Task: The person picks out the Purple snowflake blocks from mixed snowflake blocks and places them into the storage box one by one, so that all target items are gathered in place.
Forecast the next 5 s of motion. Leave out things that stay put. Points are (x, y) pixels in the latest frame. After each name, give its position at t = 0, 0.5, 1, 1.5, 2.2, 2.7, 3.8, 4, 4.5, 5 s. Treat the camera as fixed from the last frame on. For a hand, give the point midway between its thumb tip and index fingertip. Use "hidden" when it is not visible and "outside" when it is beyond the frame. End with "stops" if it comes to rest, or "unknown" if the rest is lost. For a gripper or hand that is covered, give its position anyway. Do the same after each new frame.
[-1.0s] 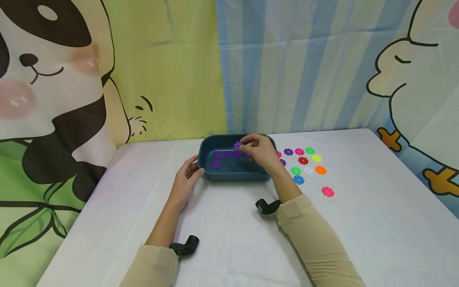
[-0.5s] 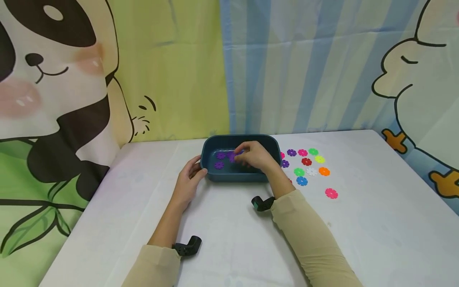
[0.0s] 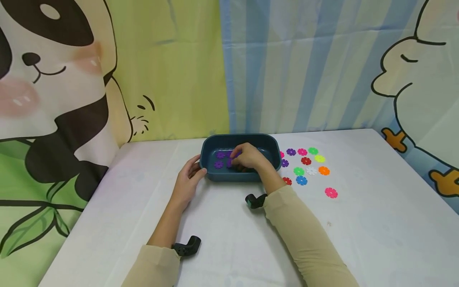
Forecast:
right hand: (229, 162) (229, 162) (234, 152) (242, 142) (257, 143) (268, 142) (287, 149) (285, 155) (283, 162) (283, 161)

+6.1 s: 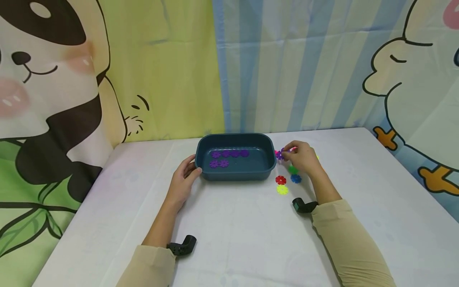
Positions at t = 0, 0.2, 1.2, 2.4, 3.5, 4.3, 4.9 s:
purple snowflake block: (280, 155) (281, 150) (282, 139) (257, 139) (238, 145) (234, 159) (236, 163)
right hand: (283, 152) (284, 148) (285, 137) (259, 137) (240, 144) (235, 158) (237, 160)

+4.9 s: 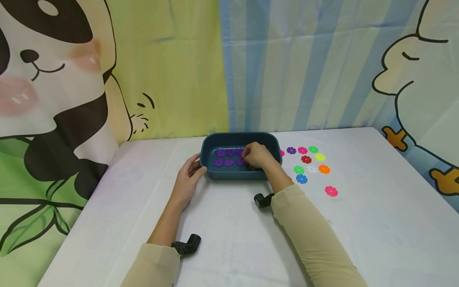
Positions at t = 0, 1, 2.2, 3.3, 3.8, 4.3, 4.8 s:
right hand: (242, 160) (248, 139) (282, 132) (291, 146) (290, 152) stops

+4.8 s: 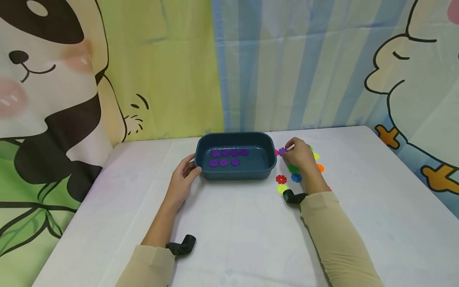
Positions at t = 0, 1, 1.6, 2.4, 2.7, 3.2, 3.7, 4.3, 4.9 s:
purple snowflake block: (283, 151) (282, 141) (282, 133) (268, 134) (261, 136) (250, 140) (240, 152) (242, 158) (244, 161)
right hand: (284, 152) (285, 139) (285, 131) (271, 132) (264, 134) (251, 138) (241, 149) (244, 154) (244, 156)

